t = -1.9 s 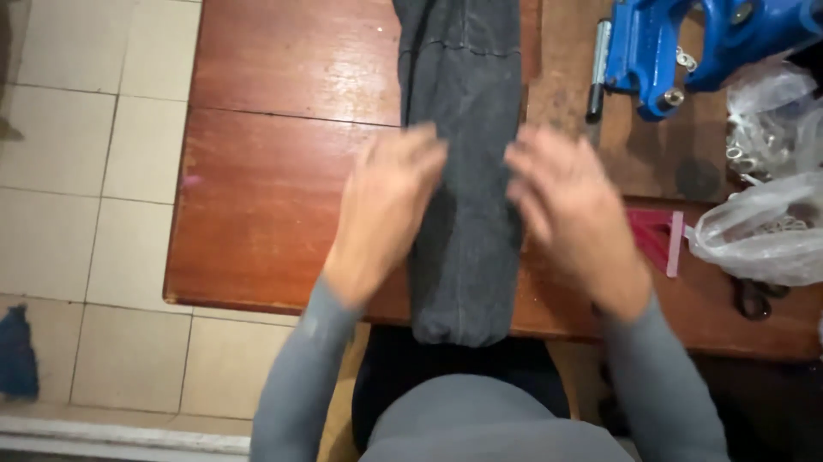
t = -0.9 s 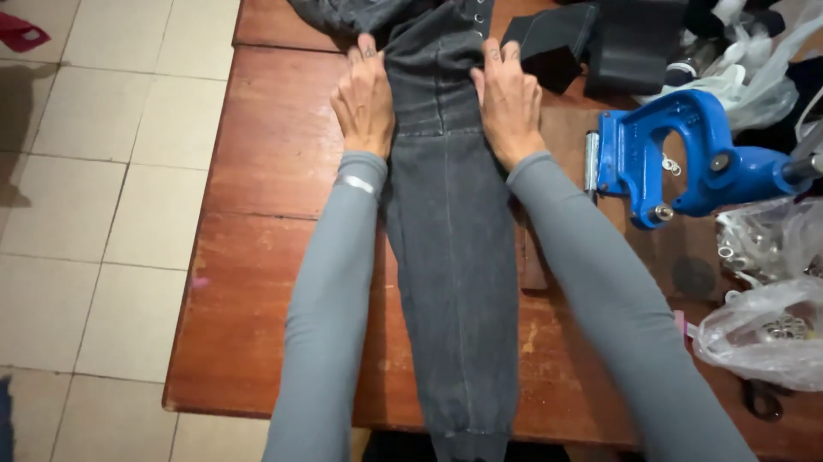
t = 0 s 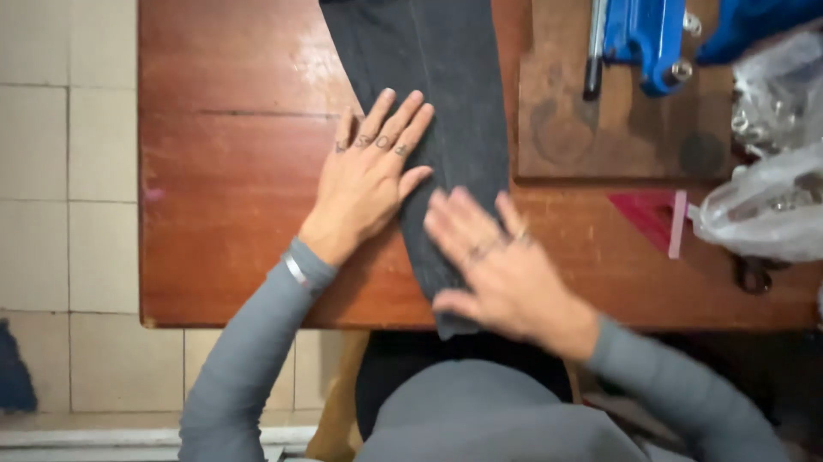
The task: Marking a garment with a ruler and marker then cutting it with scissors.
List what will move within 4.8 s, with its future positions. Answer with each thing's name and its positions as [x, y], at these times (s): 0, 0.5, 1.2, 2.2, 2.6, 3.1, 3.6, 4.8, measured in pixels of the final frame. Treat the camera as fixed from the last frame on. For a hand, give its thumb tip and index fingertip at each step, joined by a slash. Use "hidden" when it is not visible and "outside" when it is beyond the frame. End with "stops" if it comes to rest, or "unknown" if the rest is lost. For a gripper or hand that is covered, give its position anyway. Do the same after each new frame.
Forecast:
dark gray garment: [431, 58] [430, 121] stops
pink triangle ruler: [657, 218] [668, 220] [497, 374] [440, 325] [434, 279] [443, 306] [435, 293] [440, 296]
marker pen: [597, 36] [597, 36] [597, 36] [564, 359] [525, 394] [578, 352] [506, 374] hidden
black marker cap: [592, 80] [592, 80] [592, 80] [531, 288] [531, 347] [589, 287] [508, 325] hidden
left hand: [429, 168]/[429, 105] [453, 342]/[468, 283] [478, 366]/[501, 356] [430, 344]/[444, 344] [421, 315]/[444, 304] [440, 291]/[431, 265] [436, 275]/[430, 252] [439, 277]/[433, 253]
right hand: [437, 293]/[438, 213] [680, 266]/[702, 251] [538, 370]/[535, 363] [524, 319]/[527, 302] [493, 358]/[496, 353] [537, 311]/[547, 299] [478, 343]/[476, 339] unknown

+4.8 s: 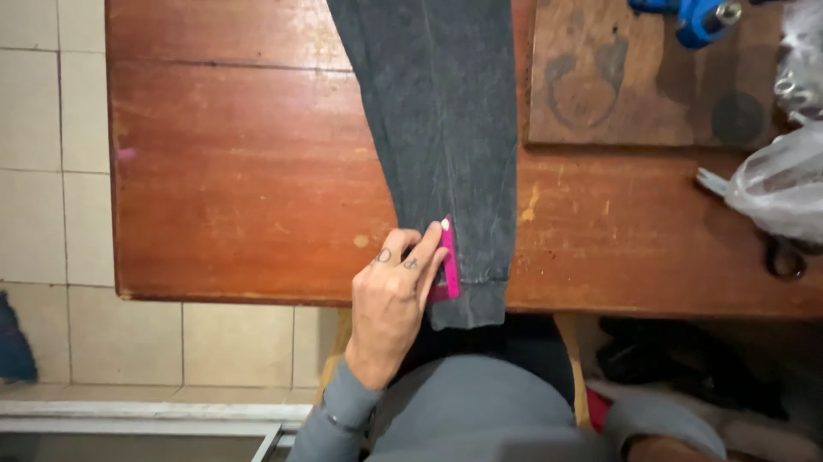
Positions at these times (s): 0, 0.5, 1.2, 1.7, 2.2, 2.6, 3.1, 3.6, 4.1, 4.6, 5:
marker pen: hidden hidden hidden [662, 266] [580, 331] [520, 363] [528, 358] [524, 247] [514, 257] [510, 257] [506, 255]

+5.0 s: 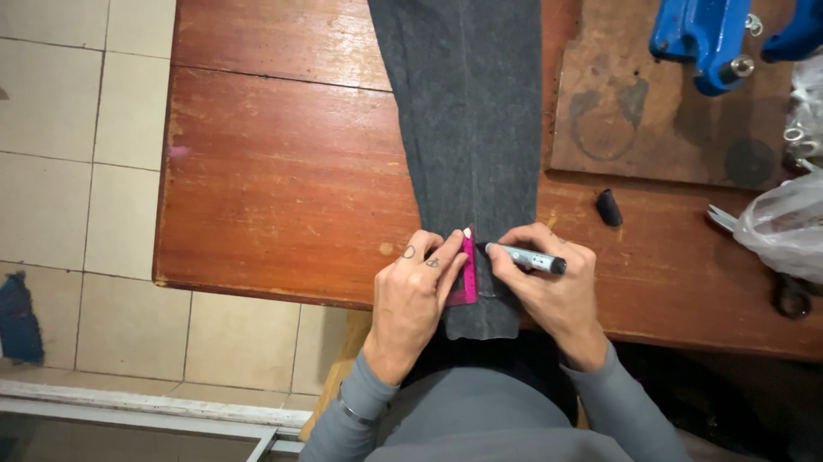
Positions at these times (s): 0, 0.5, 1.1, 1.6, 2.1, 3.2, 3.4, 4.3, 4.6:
pink triangle ruler: [463, 276] [467, 247] [467, 223] [464, 222] [462, 220] [460, 220] [460, 219] [458, 186] [468, 185]
marker pen: [527, 258] [599, 274] [519, 297] [524, 291] [545, 211] [528, 222] [553, 214] [550, 212] [568, 215]
left hand: [461, 255]/[460, 232] [462, 226]/[458, 206] [464, 201]/[457, 182] [462, 203]/[456, 183] [460, 202]/[454, 181] [458, 201]/[451, 182] [457, 199]/[449, 182] [452, 158]/[446, 157] [466, 208]/[464, 158]
right hand: [495, 248]/[505, 238] [578, 259]/[581, 241] [500, 284]/[498, 270] [497, 280]/[502, 263] [521, 209]/[531, 192] [507, 219]/[512, 208] [535, 208]/[536, 200] [535, 207]/[534, 199] [549, 206]/[552, 182]

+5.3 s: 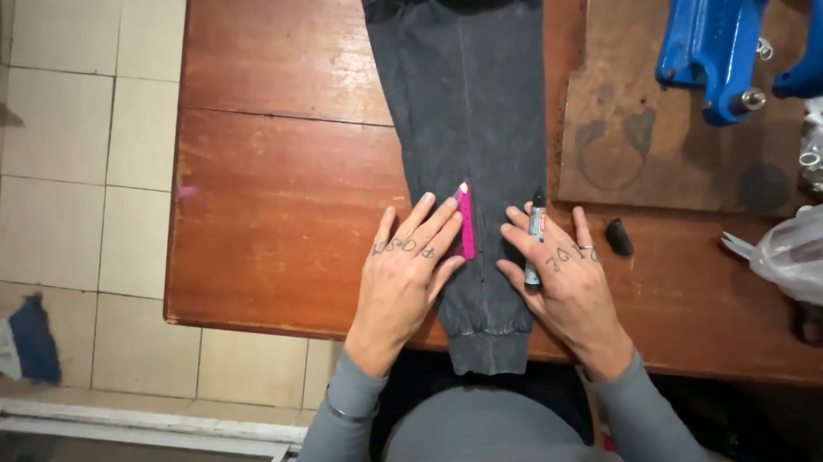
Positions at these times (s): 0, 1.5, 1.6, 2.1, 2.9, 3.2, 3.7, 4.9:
pink triangle ruler: [460, 228] [453, 232] [455, 234] [453, 230] [457, 229] [455, 214] [453, 203] [453, 203]
marker pen: [535, 241] [570, 237] [598, 240] [534, 218] [530, 220] [552, 217] stops
left hand: [461, 260]/[459, 212] [462, 261]/[433, 196] [462, 260]/[433, 196] [462, 258]/[435, 193] [463, 258]/[437, 193] [460, 240]/[436, 176] [461, 229]/[438, 170] [461, 228]/[435, 172]
right hand: [503, 264]/[508, 228] [521, 252]/[529, 216] [567, 247]/[574, 199] [526, 209]/[529, 206] [520, 211]/[523, 208] [550, 204]/[546, 206] stops

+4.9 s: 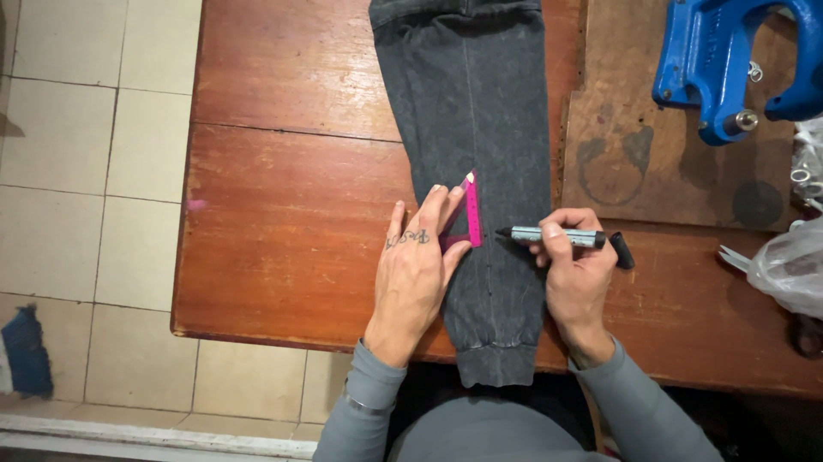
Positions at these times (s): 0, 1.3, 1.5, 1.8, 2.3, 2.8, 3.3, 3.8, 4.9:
pink triangle ruler: [462, 219] [464, 219] [464, 218] [462, 203] [458, 194] stops
marker pen: [552, 236] [538, 207] [550, 204] [554, 204] [549, 204] [547, 206] [548, 205] [549, 182] [525, 190]
left hand: [468, 243]/[445, 189] [469, 245]/[443, 187] [469, 243]/[444, 182] [467, 233]/[450, 162] [463, 222]/[447, 154] [462, 218]/[440, 153] [464, 216]/[443, 154] [465, 214]/[445, 150] [457, 205]/[438, 142]
right hand: [550, 221]/[546, 224] [529, 196]/[531, 197] [545, 191]/[544, 194] [550, 190]/[549, 193] [547, 191]/[545, 193] [546, 193]/[543, 196] [546, 191]/[543, 195] [544, 168]/[545, 169] [514, 180]/[522, 175]

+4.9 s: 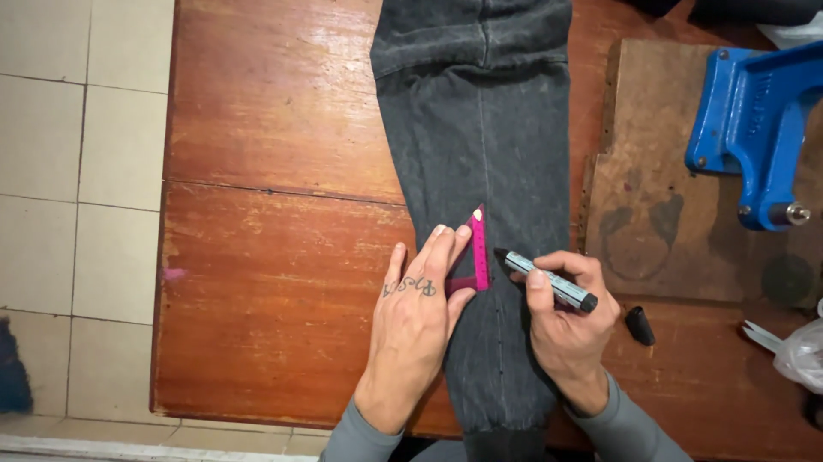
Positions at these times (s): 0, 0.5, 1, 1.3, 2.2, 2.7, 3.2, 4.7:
dark gray garment: [486, 177] [486, 177] [486, 177] [486, 177] [464, 198] [479, 227] stops
pink triangle ruler: [469, 259] [468, 259] [468, 255] [451, 273] [451, 273] [451, 273] [452, 303] [456, 262]
marker pen: [548, 280] [541, 277] [578, 274] [582, 350] [536, 126] [562, 285] [564, 348] [549, 337]
left hand: [471, 293]/[453, 229] [470, 292]/[450, 230] [470, 292]/[452, 231] [436, 239]/[437, 181] [446, 160]/[450, 95] [457, 245]/[464, 169] [467, 355]/[467, 280] [472, 309]/[471, 252]
right hand: [535, 269]/[544, 261] [527, 266]/[537, 256] [563, 272]/[572, 256] [556, 344]/[561, 328] [521, 164]/[519, 121] [509, 311]/[537, 267] [510, 391]/[541, 341] [504, 372]/[526, 331]

